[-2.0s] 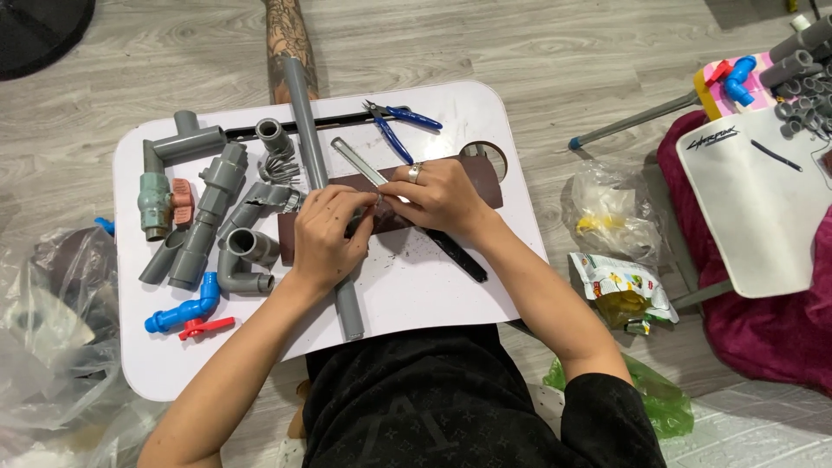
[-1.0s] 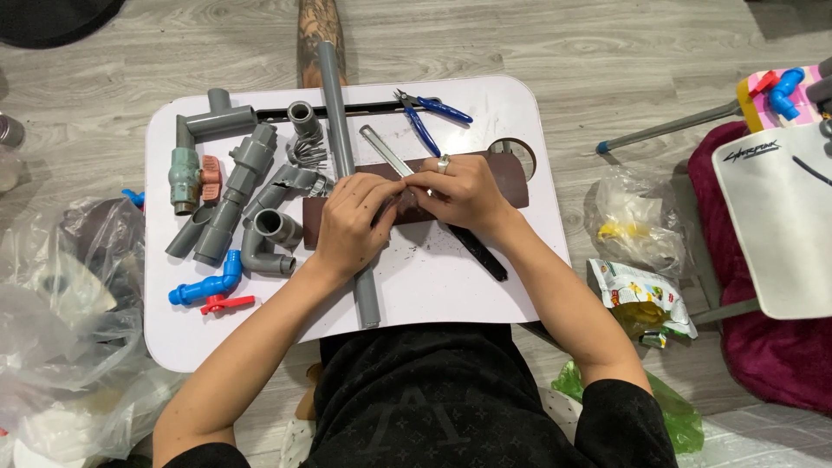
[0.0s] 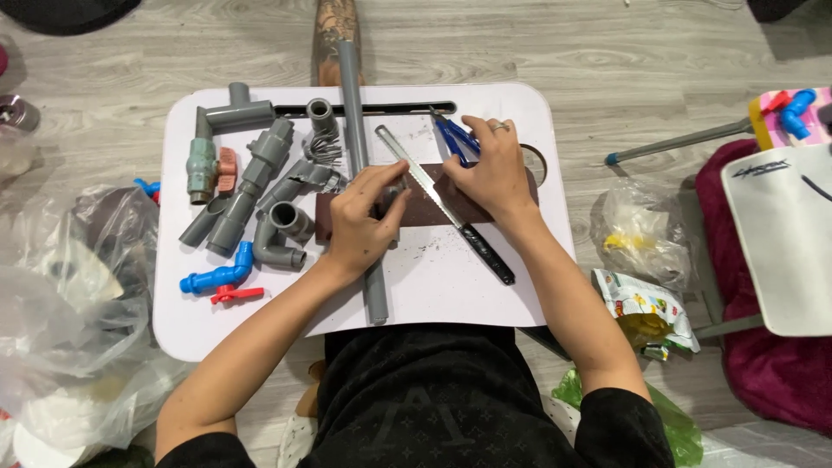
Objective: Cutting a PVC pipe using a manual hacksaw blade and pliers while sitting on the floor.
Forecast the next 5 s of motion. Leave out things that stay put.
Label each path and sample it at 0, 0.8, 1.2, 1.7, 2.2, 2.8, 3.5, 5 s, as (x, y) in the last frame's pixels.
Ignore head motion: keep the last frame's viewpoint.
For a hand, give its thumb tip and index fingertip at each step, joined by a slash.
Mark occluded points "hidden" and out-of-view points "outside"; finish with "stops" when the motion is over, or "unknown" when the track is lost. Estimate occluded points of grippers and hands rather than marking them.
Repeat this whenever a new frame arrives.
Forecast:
blue-handled cutting pliers: (452, 135) (451, 145) (427, 186) (430, 190) stops
short gray PVC pipe: (386, 203) (391, 221) stops
left hand: (410, 189)/(411, 162) (399, 176)/(398, 157) (391, 174)/(383, 153) (393, 178)/(384, 159) (395, 180)/(390, 167) stops
right hand: (456, 160)/(464, 124) (458, 159)/(439, 141) (434, 196)/(418, 167) (421, 195)/(415, 172) (419, 197)/(418, 174) stops

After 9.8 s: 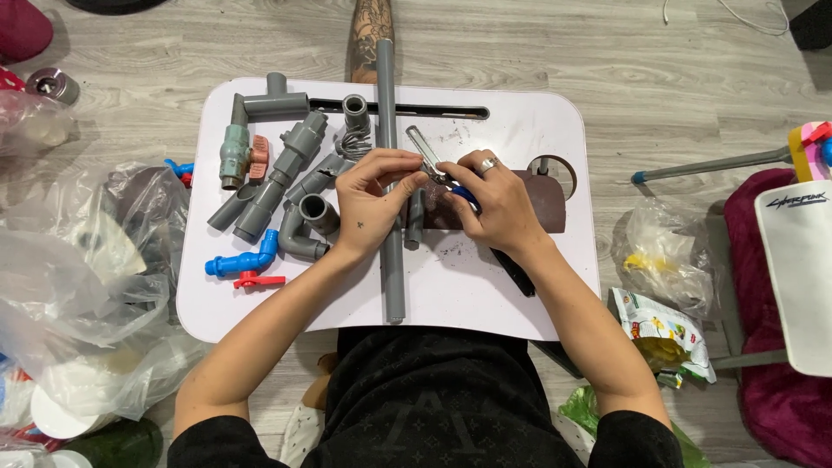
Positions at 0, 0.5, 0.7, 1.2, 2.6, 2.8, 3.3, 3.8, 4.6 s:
right hand: (444, 191)/(440, 167) (447, 191)/(443, 170) (445, 192)/(445, 173) (445, 192)/(448, 182) stops

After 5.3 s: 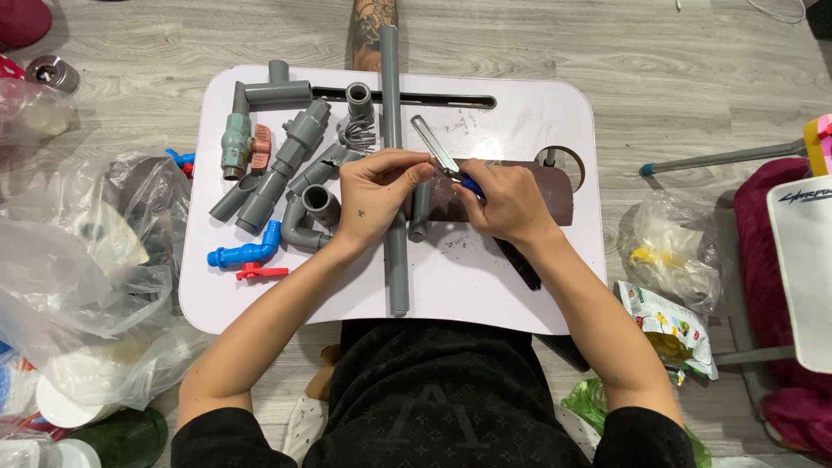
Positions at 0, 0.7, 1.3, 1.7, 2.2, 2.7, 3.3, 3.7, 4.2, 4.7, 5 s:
right hand: (452, 181)/(464, 175) (448, 182)/(457, 168) (448, 184)/(458, 173) (452, 180)/(457, 180) (444, 183)/(449, 190) (455, 176)/(463, 169) (447, 185)/(452, 174) stops

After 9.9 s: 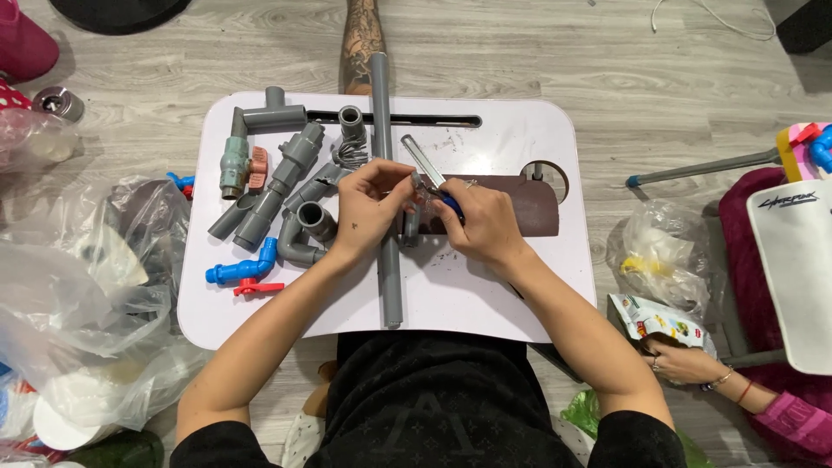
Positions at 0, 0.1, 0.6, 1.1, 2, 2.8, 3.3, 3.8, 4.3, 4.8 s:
right hand: (433, 198)/(443, 196) (432, 198)/(442, 196) (430, 202)/(438, 195) (429, 201)/(437, 201) (427, 202)/(435, 201) (427, 202)/(434, 201) (428, 202)/(437, 207) (428, 202)/(437, 204) (426, 202)/(438, 213) (427, 201)/(436, 203)

